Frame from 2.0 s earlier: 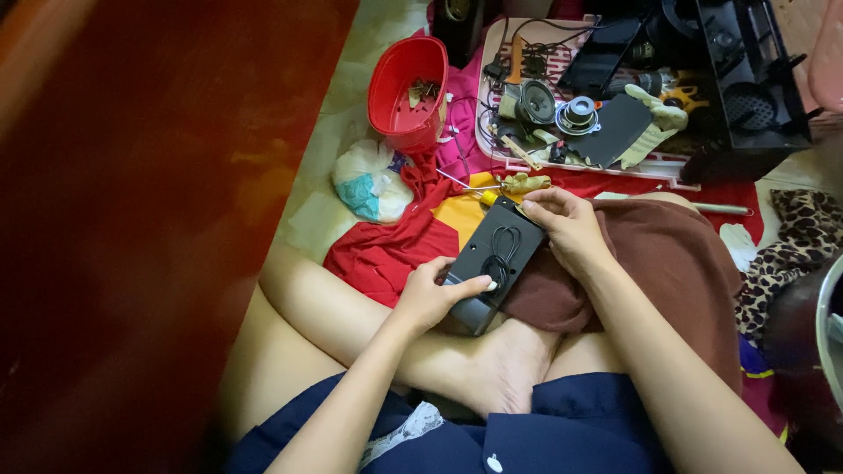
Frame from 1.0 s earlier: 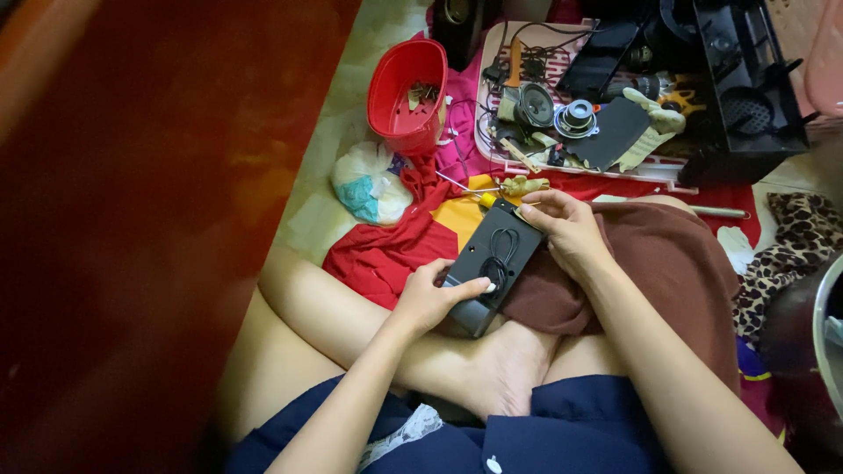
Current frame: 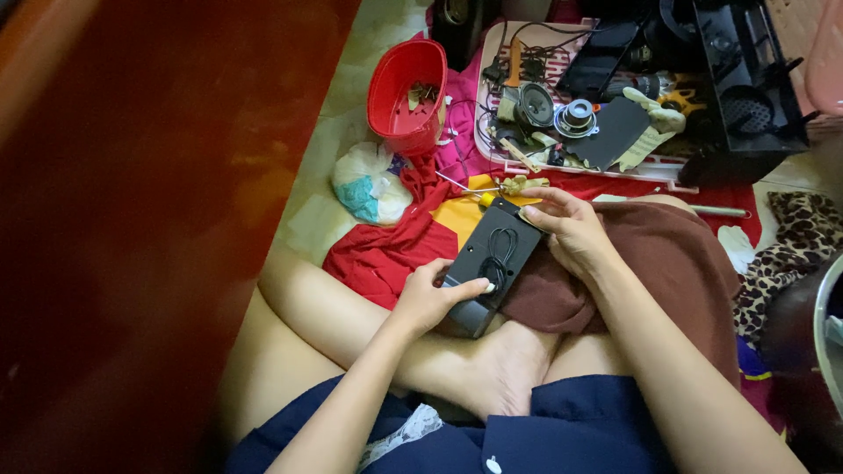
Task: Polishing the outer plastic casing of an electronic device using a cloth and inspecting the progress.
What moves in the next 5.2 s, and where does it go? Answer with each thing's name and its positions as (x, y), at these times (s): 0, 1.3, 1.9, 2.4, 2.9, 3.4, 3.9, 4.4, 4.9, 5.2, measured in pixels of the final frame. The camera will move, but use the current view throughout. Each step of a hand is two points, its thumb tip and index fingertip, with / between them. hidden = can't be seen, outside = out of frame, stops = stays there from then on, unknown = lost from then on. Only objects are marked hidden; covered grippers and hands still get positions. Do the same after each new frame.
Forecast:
black plastic speaker casing: (490, 266) (488, 268) (460, 241) (461, 238) (482, 250) (490, 254) (430, 197) (433, 221) (454, 205) (523, 236)
brown cloth: (655, 278) (655, 278) (655, 278) (655, 278) (655, 278) (655, 278) (655, 278) (655, 278) (618, 284) (626, 217)
small piece of sandpaper: (527, 212) (521, 219) (509, 235) (479, 252) (499, 227) (594, 180) (581, 231) (545, 202) (530, 209) (530, 209)
left hand: (488, 288)/(465, 271) (479, 279)/(464, 273) (448, 239)/(447, 256) (440, 232)/(451, 246) (456, 242)/(469, 254) (473, 256)/(474, 261) (429, 250)/(407, 192) (445, 277)/(412, 208) (455, 246)/(416, 211) (517, 193)/(523, 233)
right hand: (523, 210)/(527, 186) (502, 221)/(514, 208) (513, 226)/(514, 218) (478, 249)/(479, 242) (500, 217)/(508, 209) (597, 172)/(606, 170) (584, 221)/(588, 216) (545, 198)/(550, 190) (689, 278)/(717, 299) (577, 245)/(568, 240)

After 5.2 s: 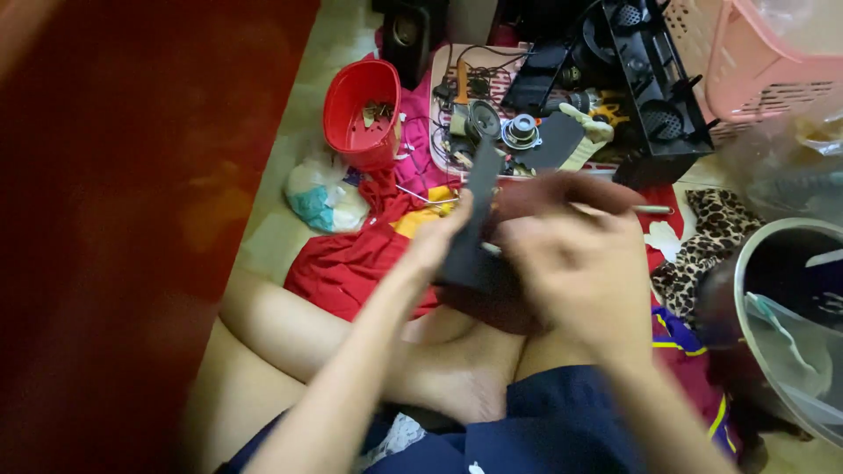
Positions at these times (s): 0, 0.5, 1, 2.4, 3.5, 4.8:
black plastic speaker casing: (474, 237) (480, 258) (446, 246) (651, 253) (536, 250) (505, 249)
brown cloth: (553, 211) (483, 198) (534, 231) (525, 267) (498, 328) (530, 239)
left hand: (465, 198)/(474, 235) (484, 235)/(484, 243) (449, 227)/(455, 246) (460, 311)/(467, 310) (517, 283)/(525, 316) (489, 267)/(495, 256)
right hand: (517, 239)/(509, 235) (478, 177)/(473, 192) (611, 180)/(598, 164) (671, 192)/(655, 175) (545, 226)/(548, 182) (586, 147)/(551, 156)

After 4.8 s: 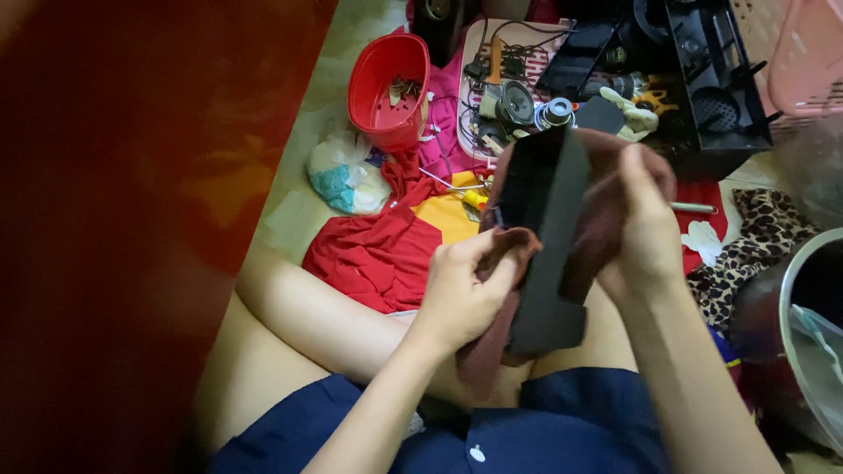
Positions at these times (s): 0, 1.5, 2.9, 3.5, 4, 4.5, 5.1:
black plastic speaker casing: (543, 240) (564, 272) (529, 360) (528, 358) (530, 359) (527, 351) (509, 288)
brown cloth: (586, 230) (471, 243) (507, 268) (508, 263) (514, 261) (518, 244) (509, 213)
left hand: (526, 257)/(532, 246) (448, 208)/(460, 184) (532, 304)/(518, 307) (528, 300)/(517, 305) (520, 310)/(525, 299) (511, 304)/(529, 289) (476, 252)/(482, 239)
right hand: (644, 134)/(601, 143) (573, 209)/(557, 175) (511, 259)/(513, 276) (511, 235)/(502, 244) (521, 237)/(511, 243) (539, 220)/(534, 230) (505, 227)/(512, 204)

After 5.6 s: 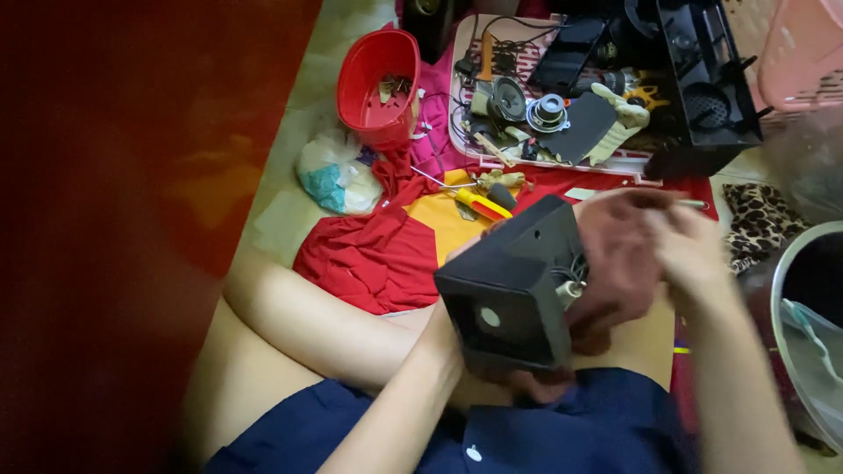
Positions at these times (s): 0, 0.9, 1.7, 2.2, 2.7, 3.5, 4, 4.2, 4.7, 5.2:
black plastic speaker casing: (511, 290) (553, 339) (459, 193) (397, 220) (380, 241) (397, 249) stops
brown cloth: (613, 270) (628, 249) (532, 302) (542, 297) (541, 296) (509, 302) (611, 254) (646, 251) (606, 317) (594, 306)
left hand: (507, 250)/(511, 243) (546, 294)/(554, 276) (453, 273)/(458, 268) (464, 274)/(466, 269) (458, 273)/(463, 274) (378, 230)/(403, 227) (532, 148)/(555, 140) (565, 163)/(588, 145) (486, 240)/(487, 219) (565, 312)/(554, 253)
right hand: (652, 219)/(645, 210) (552, 246)/(546, 246) (520, 153)/(540, 125) (420, 216)/(434, 195) (404, 228)/(413, 210) (507, 287)/(514, 264) (699, 296)/(730, 289) (769, 268)/(757, 281) (690, 238)/(729, 194) (567, 275)/(600, 225)

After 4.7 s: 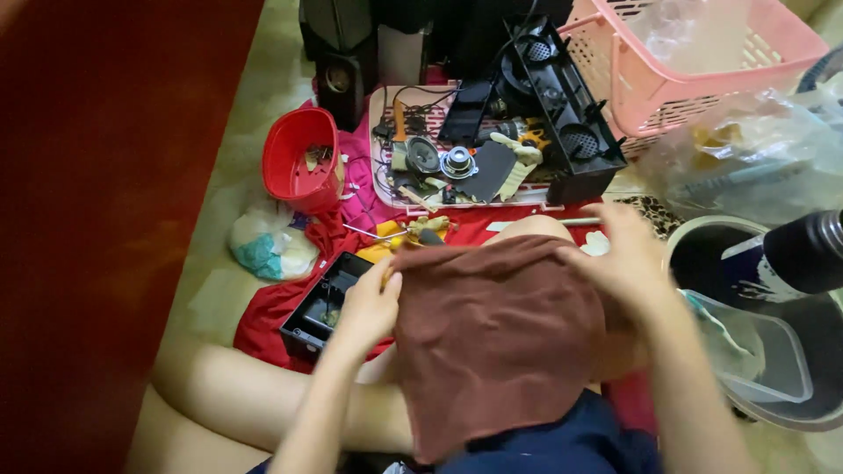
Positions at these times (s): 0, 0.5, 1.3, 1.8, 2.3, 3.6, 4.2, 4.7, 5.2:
left hand: (395, 281)/(395, 260) (474, 336)/(457, 283) (465, 334)/(437, 277) (465, 334)/(437, 278) (465, 333)/(437, 277) (461, 328)/(435, 278) (410, 301)/(410, 306) (395, 300)/(412, 314) (418, 305)/(415, 310)
right hand: (561, 254)/(583, 214) (475, 301)/(495, 252) (476, 300)/(492, 252) (477, 301)/(492, 252) (477, 300)/(492, 253) (475, 299)/(492, 252) (466, 245)/(468, 242) (451, 232)/(468, 246) (449, 232)/(470, 250)

